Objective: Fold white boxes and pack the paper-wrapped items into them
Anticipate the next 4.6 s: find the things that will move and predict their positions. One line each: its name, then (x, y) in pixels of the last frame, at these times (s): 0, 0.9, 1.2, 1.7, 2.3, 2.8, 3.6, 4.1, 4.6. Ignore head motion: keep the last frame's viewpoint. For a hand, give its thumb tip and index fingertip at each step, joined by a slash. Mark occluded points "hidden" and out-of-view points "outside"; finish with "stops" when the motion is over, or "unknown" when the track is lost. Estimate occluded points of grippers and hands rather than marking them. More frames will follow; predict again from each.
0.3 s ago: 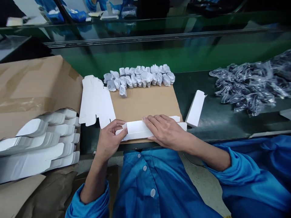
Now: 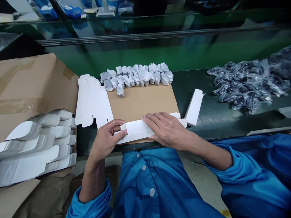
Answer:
white cardboard box: (146, 128) (135, 134) (140, 142) (138, 142) (137, 145) (138, 143) (136, 125) (131, 128) (130, 128)
paper-wrapped item: (121, 90) (121, 90) (121, 90) (121, 90) (121, 90) (116, 85) (159, 113) (167, 123) (157, 128)
left hand: (128, 131)/(126, 126) (141, 126)/(127, 111) (143, 135)/(138, 125) (144, 134)/(124, 113) (142, 136)/(130, 113) (127, 117)/(124, 110) (141, 132)/(136, 120) (141, 134)/(154, 136) (143, 132)/(152, 136)
right hand: (149, 133)/(142, 119) (139, 134)/(135, 116) (146, 105)/(144, 112) (139, 124)/(134, 124) (139, 132)/(133, 129) (117, 92)/(115, 95) (159, 105)/(157, 108) (171, 124)/(163, 118) (163, 132)/(156, 123)

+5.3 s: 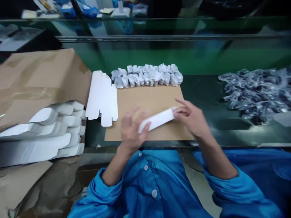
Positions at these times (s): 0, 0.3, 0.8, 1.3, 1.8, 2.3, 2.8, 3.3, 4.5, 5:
white cardboard box: (158, 120) (204, 110) (208, 108) stops
white cardboard box: (107, 102) (106, 101) (139, 109) (150, 132) (154, 128) (157, 125) (159, 133) (159, 139) (139, 119) (141, 111)
left hand: (146, 122)/(145, 110) (108, 118)/(91, 111) (136, 138)/(116, 122) (127, 132)/(129, 125) (128, 127)/(131, 123) (133, 127)/(133, 122) (139, 134)/(138, 124) (144, 141)/(143, 134) (153, 118)/(128, 105) (150, 114)/(107, 101)
right hand: (172, 113)/(173, 99) (221, 98)/(215, 88) (148, 116)/(141, 109) (152, 142)/(148, 120) (155, 132)/(151, 117) (158, 131)/(155, 114) (156, 141)/(153, 120) (159, 144)/(154, 126) (150, 133)/(151, 118) (155, 130)/(158, 115)

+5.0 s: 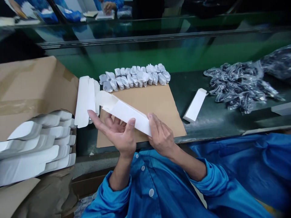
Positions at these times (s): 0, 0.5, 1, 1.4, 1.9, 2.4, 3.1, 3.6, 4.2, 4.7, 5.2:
white cardboard box: (127, 114) (130, 129) (133, 135) (132, 138) (129, 144) (128, 135) (121, 124) (119, 127) (117, 130) (197, 113) (199, 103)
white cardboard box: hidden hidden hidden hidden hidden hidden hidden hidden (89, 99) (79, 97) (133, 110)
paper-wrapped item: (107, 87) (107, 87) (107, 87) (107, 87) (107, 87) (103, 87) (151, 105) (146, 124) hidden hidden hidden
left hand: (136, 116)/(91, 107) (139, 128)/(126, 114) (141, 131)/(129, 115) (141, 133)/(122, 110) (138, 132)/(123, 110) (114, 114)/(106, 109) (134, 126)/(132, 113) (136, 129)/(143, 132) (137, 130)/(144, 130) (96, 111)/(84, 101) (140, 141)/(127, 125)
right hand: (146, 131)/(147, 115) (136, 128)/(128, 120) (128, 120)/(132, 116) (133, 126)/(127, 124) (125, 129)/(119, 127) (99, 89)/(101, 93) (150, 109)/(153, 100) (153, 125)/(146, 119) (144, 126)/(138, 113) (195, 89)/(191, 83) (132, 110)/(132, 111)

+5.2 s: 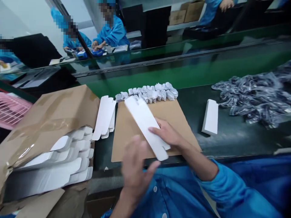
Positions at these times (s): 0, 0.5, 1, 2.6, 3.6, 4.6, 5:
white cardboard box: (146, 126) (155, 145) (159, 139) (170, 149) (161, 153) (140, 147) (155, 152)
left hand: (154, 156)/(142, 139) (138, 145)/(137, 141) (139, 144)/(137, 141) (151, 154)/(151, 145) (132, 150)/(129, 148) (140, 143)/(138, 145) (143, 156)/(147, 150)
right hand: (145, 126)/(145, 126) (159, 155)/(153, 135) (159, 145)/(152, 129) (164, 162)/(157, 138) (154, 174)/(151, 156) (148, 147)/(139, 135) (159, 152)/(149, 139)

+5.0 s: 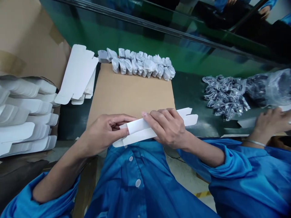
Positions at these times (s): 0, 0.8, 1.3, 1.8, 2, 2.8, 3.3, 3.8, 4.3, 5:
white cardboard box: (152, 127) (154, 139) (152, 140) (149, 132) (159, 99) (135, 101) (137, 112) (139, 116) (139, 118) (139, 131)
right hand: (148, 128)/(142, 114) (154, 132)/(149, 118) (163, 133)/(151, 126) (161, 131)/(153, 121) (174, 108)/(171, 101) (146, 118)/(156, 85) (179, 75)/(163, 78) (152, 94)/(145, 92) (149, 101)/(143, 100) (147, 112)/(142, 107)

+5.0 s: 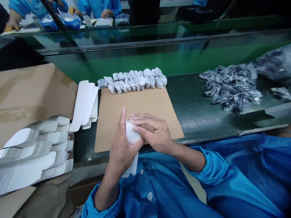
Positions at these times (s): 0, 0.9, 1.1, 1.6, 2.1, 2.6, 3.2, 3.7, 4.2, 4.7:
white cardboard box: (132, 145) (134, 127) (131, 130) (129, 129) (131, 130) (134, 127) (132, 129) (128, 130) (155, 116) (190, 107)
white cardboard box: hidden hidden hidden (80, 104) (80, 104) (80, 104) (80, 104) (80, 104) (80, 104) (106, 98)
paper-wrapped item: (159, 82) (159, 82) (159, 82) (164, 107) (164, 117) (175, 135) (161, 134) (153, 127) hidden hidden
paper-wrapped item: (163, 80) (163, 80) (165, 79) (162, 99) (160, 106) (155, 98) stops
left hand: (143, 133)/(123, 108) (141, 137)/(144, 120) (143, 130)/(142, 120) (144, 130)/(154, 124) (148, 128)/(156, 122) (157, 105)/(160, 104) (142, 134)/(152, 135) (141, 133)/(153, 133) (121, 120)/(122, 110) (109, 122)/(105, 112)
right hand: (133, 127)/(129, 124) (151, 110)/(147, 109) (162, 81)/(162, 78) (166, 109)/(163, 105) (167, 120)/(162, 113) (179, 134)/(173, 127) (168, 134)/(158, 126) (156, 131)/(150, 121) (170, 104)/(169, 94) (142, 116)/(140, 106)

